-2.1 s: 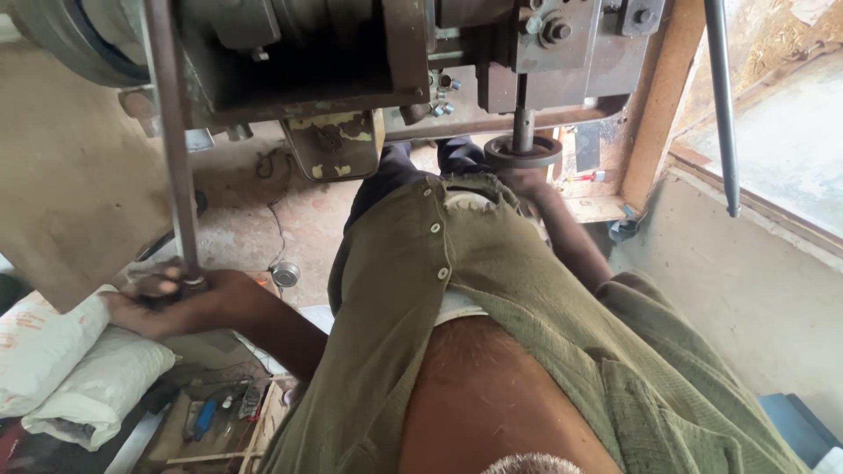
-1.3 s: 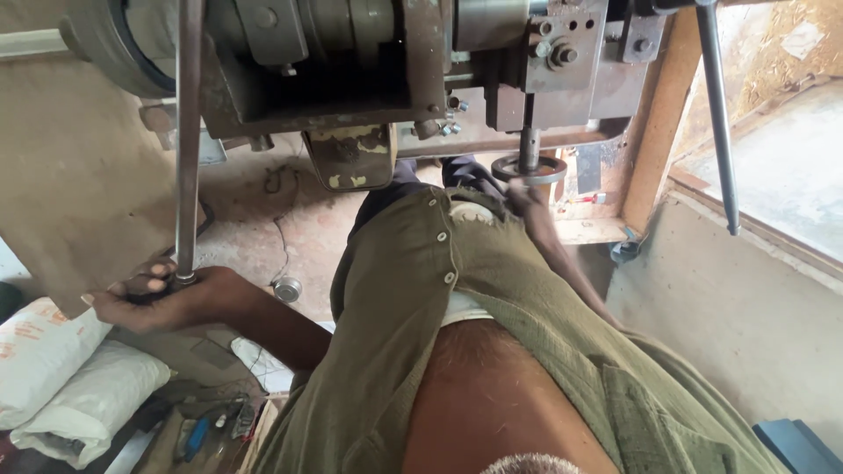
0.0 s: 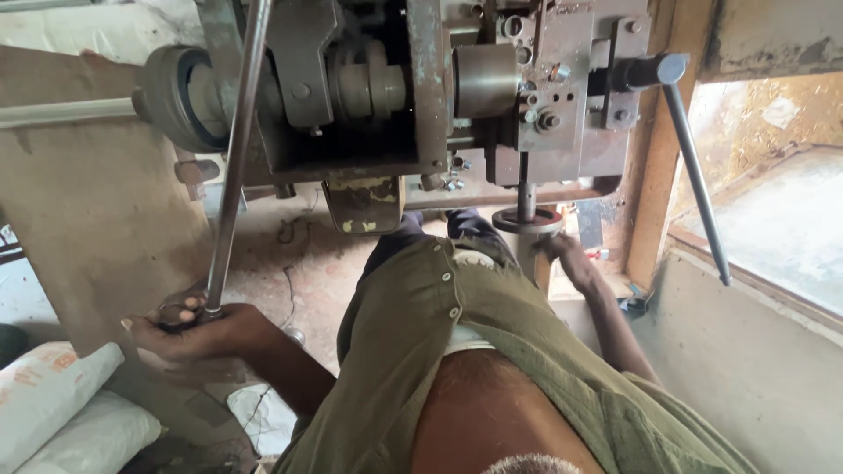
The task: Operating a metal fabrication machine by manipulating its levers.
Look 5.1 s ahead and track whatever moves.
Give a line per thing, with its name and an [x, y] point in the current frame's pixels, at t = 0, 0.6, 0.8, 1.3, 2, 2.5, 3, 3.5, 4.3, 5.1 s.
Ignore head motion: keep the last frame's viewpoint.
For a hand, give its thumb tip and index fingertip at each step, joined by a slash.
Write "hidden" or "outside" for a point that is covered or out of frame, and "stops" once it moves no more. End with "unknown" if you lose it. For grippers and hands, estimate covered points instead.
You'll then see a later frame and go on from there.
long steel lever: [237, 151] [248, 143] [250, 144] [256, 150] [255, 155] [256, 158] [259, 159] [266, 161] [269, 163] [275, 168]
round metal handwheel: [527, 220] [531, 225] [535, 220] stops
left hand: [177, 302]/[130, 321] [160, 309]/[141, 310] [184, 290]/[133, 302] [183, 295]/[146, 300] [190, 286]/[149, 297] [200, 283]/[158, 296] [189, 285]/[143, 299] [197, 282]/[149, 294] [201, 283]/[154, 297] [222, 295]/[183, 306]
right hand: [541, 237]/[526, 235] [517, 252]/[512, 242] [536, 231]/[527, 224] [592, 215]/[555, 219] [534, 219]/[527, 219] [519, 235]/[512, 232] [537, 245]/[532, 233] [575, 225]/[548, 228] [593, 219]/[555, 222] [535, 227]/[527, 216]

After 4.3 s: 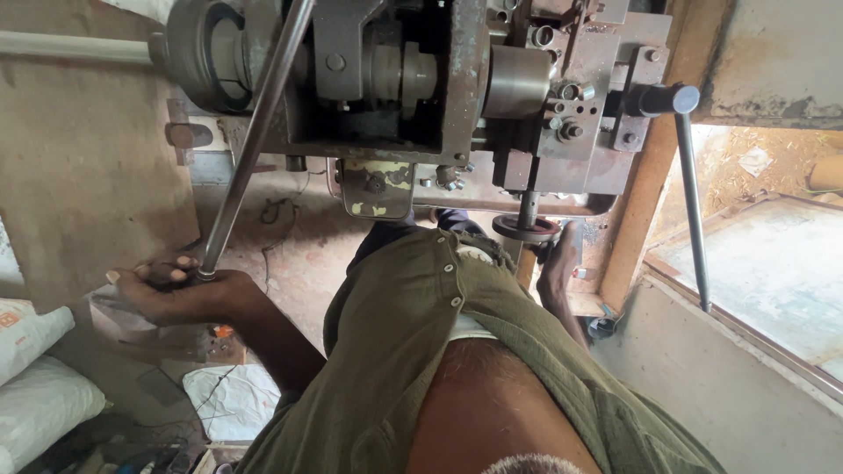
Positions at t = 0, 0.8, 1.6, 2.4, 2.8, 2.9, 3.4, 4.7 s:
long steel lever: [254, 137] [260, 143] [246, 137] [247, 136] [237, 137] [238, 137] [237, 140] [225, 141]
left hand: [168, 259]/[115, 270] [191, 274]/[146, 282] [153, 268]/[108, 275] [165, 269]/[112, 283] [161, 267]/[109, 281] [161, 269]/[109, 278] [146, 279]/[106, 283] [123, 304]/[110, 293]
right hand: [574, 226]/[537, 227] [517, 230]/[509, 219] [552, 229]/[529, 229] [570, 223]/[536, 223] [528, 237]/[520, 236] [523, 238]/[510, 243] [489, 251]/[486, 233] [569, 220]/[531, 231]

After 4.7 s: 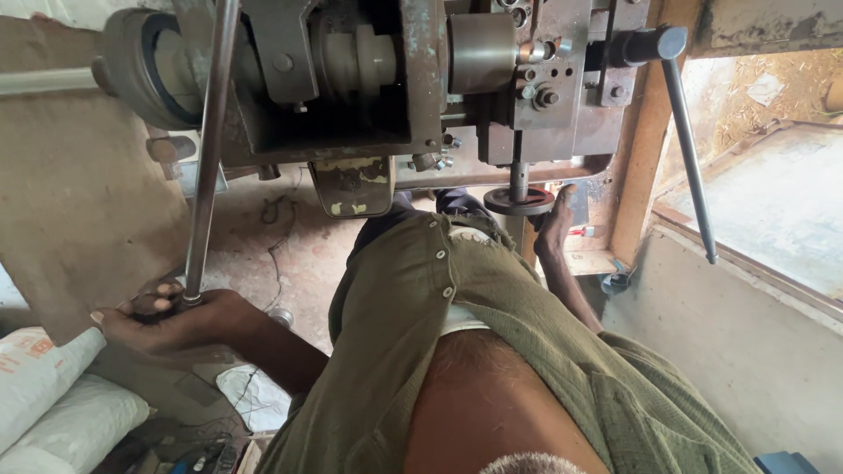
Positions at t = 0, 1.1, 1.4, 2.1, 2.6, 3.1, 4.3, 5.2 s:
long steel lever: [209, 142] [212, 152] [209, 151] [206, 155] [210, 158] [210, 161] [214, 159] [213, 152]
left hand: [129, 314]/[116, 304] [161, 289]/[112, 316] [152, 292]/[106, 313] [102, 324]/[130, 306] [155, 299]/[112, 311] [162, 294]/[117, 310] [156, 291]/[108, 312] [135, 312]/[114, 299]
right hand: [576, 189]/[537, 204] [503, 211]/[502, 197] [535, 211]/[528, 202] [576, 191]/[539, 205] [524, 204]/[513, 213] [509, 220]/[498, 219] [581, 191]/[542, 194] [532, 215]/[526, 217]

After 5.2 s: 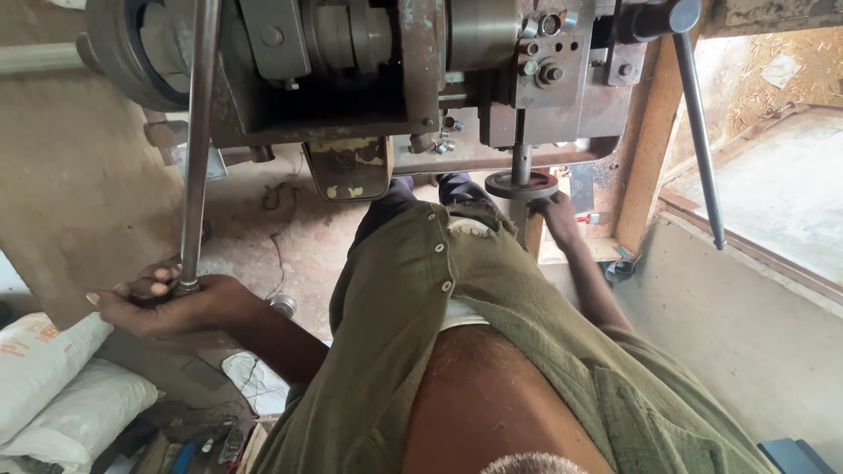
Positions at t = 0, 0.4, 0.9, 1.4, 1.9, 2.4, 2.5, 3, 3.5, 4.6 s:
long steel lever: [199, 134] [211, 136] [183, 130] stops
left hand: [124, 300]/[101, 286] [159, 271]/[103, 292] [113, 286]/[86, 284] [123, 293]/[80, 291] [131, 279]/[83, 296] [138, 274]/[90, 293] [141, 270]/[91, 295] [130, 277]/[82, 294] [130, 277]/[80, 294] [115, 298]/[98, 282]
right hand: [532, 198]/[526, 200] [508, 194]/[499, 181] [518, 193]/[509, 191] [570, 171]/[531, 177] [568, 171]/[527, 189] [529, 207]/[517, 212] [498, 209]/[493, 206] [505, 203]/[502, 191] [545, 185]/[523, 200] [519, 182]/[510, 182]

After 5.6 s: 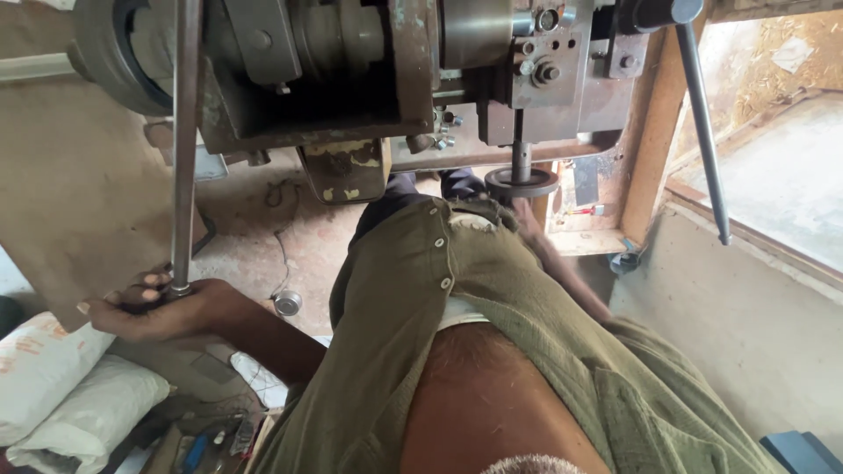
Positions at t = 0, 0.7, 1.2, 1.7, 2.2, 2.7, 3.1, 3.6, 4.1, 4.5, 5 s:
long steel lever: [184, 140] [194, 136] [190, 141] [207, 147] [188, 140] [191, 142] [193, 141] [195, 139] [204, 137] [190, 136] [192, 137]
left hand: [120, 303]/[91, 297] [117, 311]/[111, 286] [143, 282]/[98, 290] [175, 279]/[125, 294] [129, 287]/[88, 292] [113, 303]/[116, 289] [112, 319]/[98, 286] [112, 311]/[105, 280] [172, 275]/[123, 298] [121, 309]/[99, 285] [122, 302]/[98, 284]
right hand: [499, 197]/[497, 187] [589, 168]/[543, 176] [495, 184]/[489, 187] [512, 190]/[503, 186] [532, 194]/[527, 180] [578, 170]/[540, 173] [585, 171]/[543, 174] [518, 185]/[512, 188] [510, 184]/[503, 175] [532, 191]/[525, 182] [580, 170]/[542, 173]

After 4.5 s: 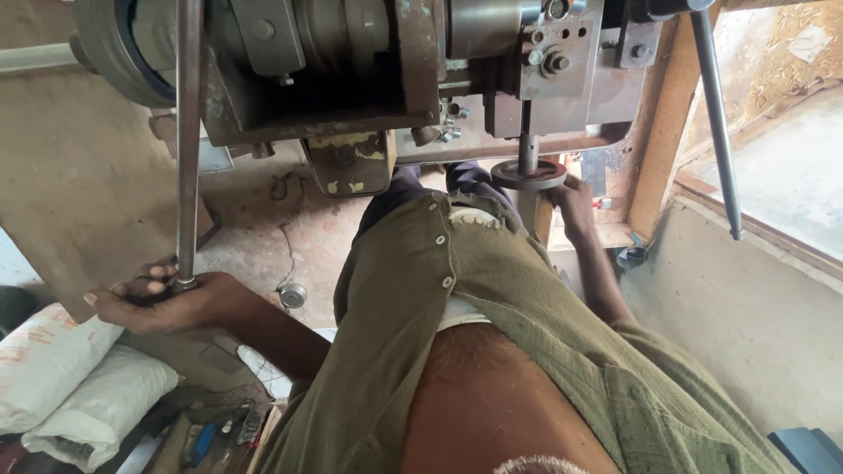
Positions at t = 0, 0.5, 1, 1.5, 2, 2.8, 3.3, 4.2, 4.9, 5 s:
long steel lever: [188, 134] [190, 135] [187, 138] [190, 141] [196, 142] [187, 142] [187, 143] [202, 147] [185, 145] [185, 145]
left hand: [121, 309]/[99, 285] [122, 302]/[98, 284] [115, 315]/[101, 288] [133, 299]/[99, 286] [155, 274]/[107, 292] [109, 314]/[104, 285] [127, 299]/[94, 292] [155, 303]/[134, 292] [103, 318]/[105, 285] [102, 318]/[109, 287]
right hand: [535, 187]/[528, 178] [583, 166]/[544, 169] [586, 165]/[544, 177] [539, 185]/[534, 193] [511, 189]/[500, 180] [576, 170]/[541, 169] [583, 166]/[543, 176] [509, 185]/[505, 182] [512, 199]/[509, 188] [541, 188]/[522, 191]

